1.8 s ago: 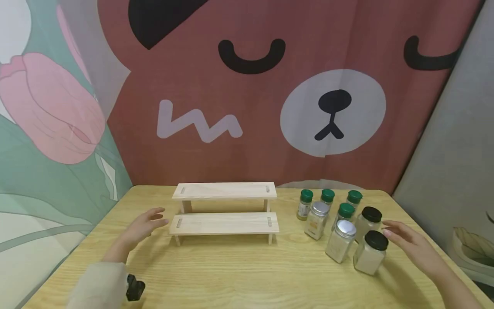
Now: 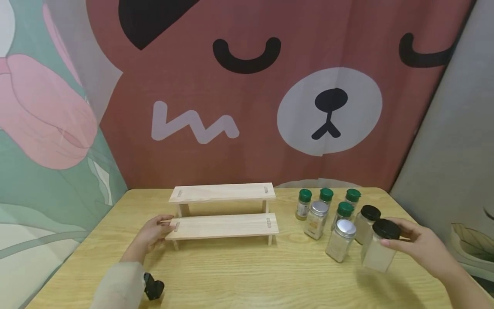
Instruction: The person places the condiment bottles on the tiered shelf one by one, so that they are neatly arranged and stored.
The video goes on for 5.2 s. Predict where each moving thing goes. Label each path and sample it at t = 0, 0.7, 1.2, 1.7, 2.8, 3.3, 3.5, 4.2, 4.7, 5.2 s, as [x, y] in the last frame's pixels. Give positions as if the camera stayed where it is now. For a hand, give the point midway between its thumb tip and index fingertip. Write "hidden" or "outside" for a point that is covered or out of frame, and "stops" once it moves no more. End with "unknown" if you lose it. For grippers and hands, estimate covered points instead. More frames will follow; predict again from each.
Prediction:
black-lidded glass spice jar: [381, 246] [344, 221] [308, 205] [272, 196] [225, 184] [208, 180] [202, 181] [190, 180] stops
right hand: [385, 230] [347, 206] [311, 191] [275, 183] [225, 172] [208, 170] [200, 169] [188, 169] [187, 168] [206, 164]

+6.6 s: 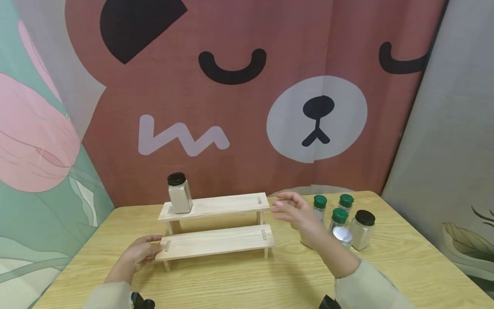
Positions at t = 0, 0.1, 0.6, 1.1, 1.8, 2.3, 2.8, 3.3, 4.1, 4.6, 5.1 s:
silver-lidded glass spice jar: [341, 239] [341, 239] [341, 239] [341, 239] [341, 239] [341, 239] [333, 246] [334, 247] [335, 248] [329, 245] [318, 240]
right hand: [278, 200] [284, 201] [321, 211] [352, 223] [363, 233] [349, 237] [343, 240] [343, 238] [344, 236] [338, 230] [326, 225]

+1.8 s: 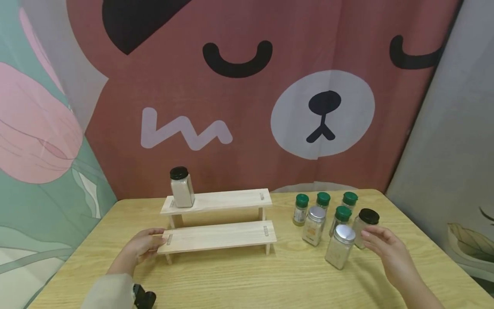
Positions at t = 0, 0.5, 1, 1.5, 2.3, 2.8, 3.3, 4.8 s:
silver-lidded glass spice jar: [340, 247] [340, 247] [339, 246] [339, 247] [342, 248] [337, 246] [327, 242] [247, 197]
right hand: [367, 231] [352, 235] [346, 238] [345, 236] [347, 235] [341, 229] [329, 223] [250, 185]

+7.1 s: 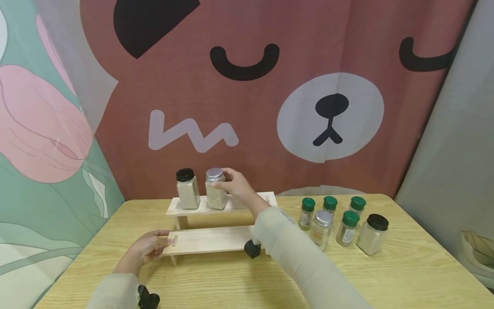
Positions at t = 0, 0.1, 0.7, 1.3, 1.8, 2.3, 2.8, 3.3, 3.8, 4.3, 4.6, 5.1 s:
right hand: [215, 178] [214, 178] [213, 177] [221, 174] [234, 176] [255, 186] [288, 194] [327, 201] [366, 208] [391, 210] [399, 210] [389, 217]

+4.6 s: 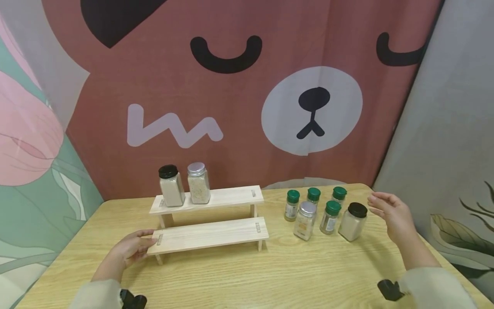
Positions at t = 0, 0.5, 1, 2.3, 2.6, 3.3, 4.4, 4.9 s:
black-lidded glass spice jar: [353, 222] [353, 222] [353, 223] [355, 223] [364, 223] [358, 218] [322, 208] [292, 204]
right hand: [377, 197] [368, 204] [360, 212] [363, 212] [371, 211] [366, 208] [322, 197] [294, 192]

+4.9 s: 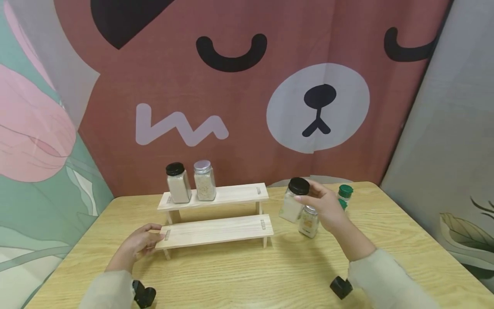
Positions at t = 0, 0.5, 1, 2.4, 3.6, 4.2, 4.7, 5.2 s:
black-lidded glass spice jar: [294, 200] [273, 191] [257, 183] [230, 181] stops
right hand: [298, 189] [277, 179] [260, 171] [230, 172] [231, 171] [231, 168] [246, 170] [268, 171]

